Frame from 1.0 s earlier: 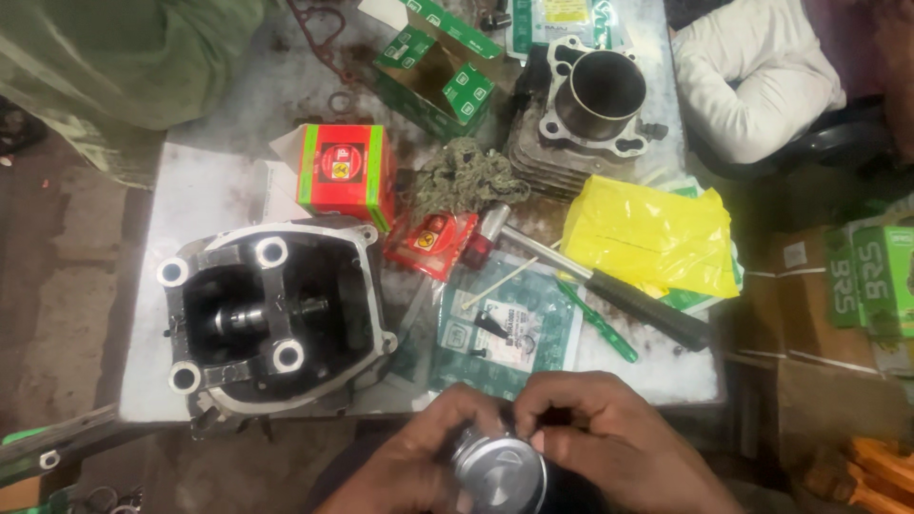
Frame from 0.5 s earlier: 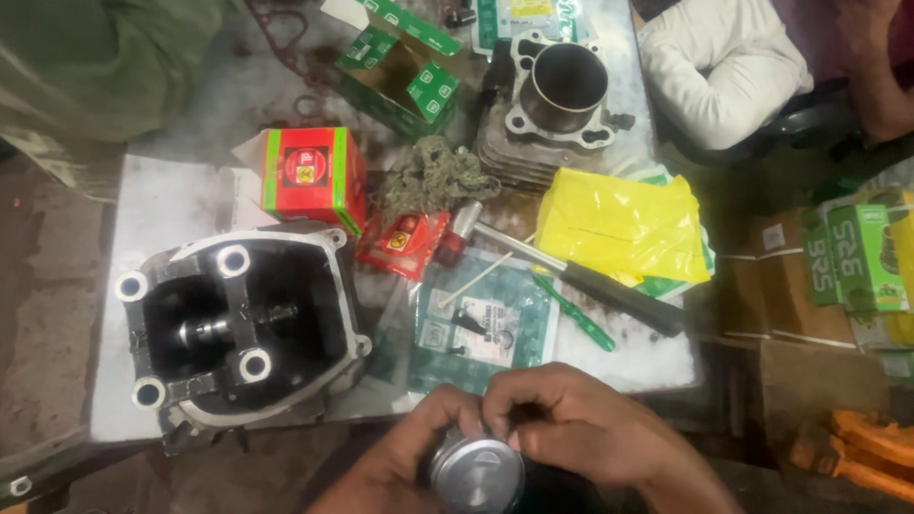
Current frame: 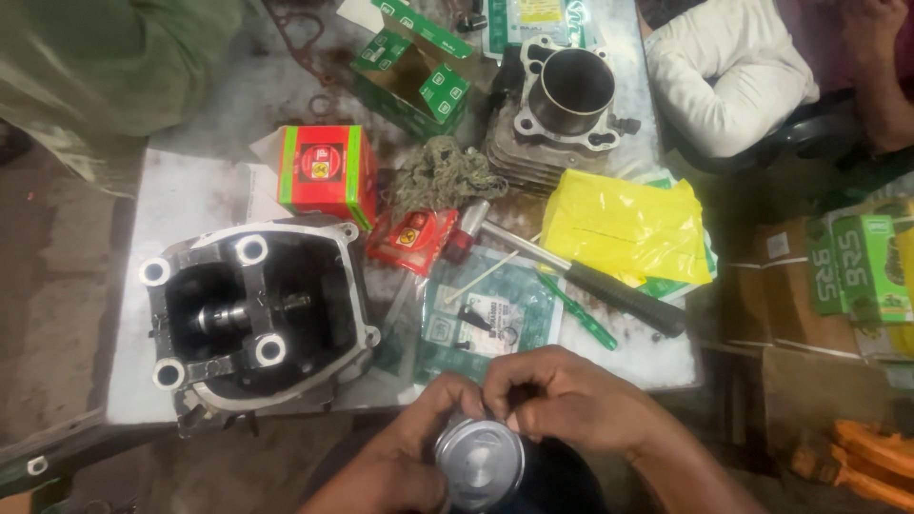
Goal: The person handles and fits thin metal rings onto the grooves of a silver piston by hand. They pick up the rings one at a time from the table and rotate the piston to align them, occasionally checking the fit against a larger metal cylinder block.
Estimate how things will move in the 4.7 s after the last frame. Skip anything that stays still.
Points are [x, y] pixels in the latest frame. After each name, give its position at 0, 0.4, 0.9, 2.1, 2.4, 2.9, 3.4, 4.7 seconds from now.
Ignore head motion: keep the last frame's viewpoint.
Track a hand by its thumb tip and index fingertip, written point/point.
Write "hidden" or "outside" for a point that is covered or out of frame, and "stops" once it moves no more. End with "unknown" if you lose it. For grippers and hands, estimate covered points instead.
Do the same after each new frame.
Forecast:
silver piston with rings: [480, 460] [475, 458] [474, 468] [471, 472] [472, 461] [480, 444] [480, 418] [514, 438]
left hand: [433, 504]/[477, 418] [433, 499]/[470, 411] [433, 503]/[468, 424] [431, 510]/[474, 425] [438, 491]/[480, 420] [449, 490]/[479, 404] [475, 475]/[482, 402] [504, 490]/[504, 427]
right hand: [520, 429]/[504, 421] [519, 426]/[507, 419] [512, 486]/[498, 435] [512, 485]/[496, 433] [519, 487]/[488, 423] [520, 489]/[493, 401] [497, 479]/[518, 377] [532, 480]/[543, 380]

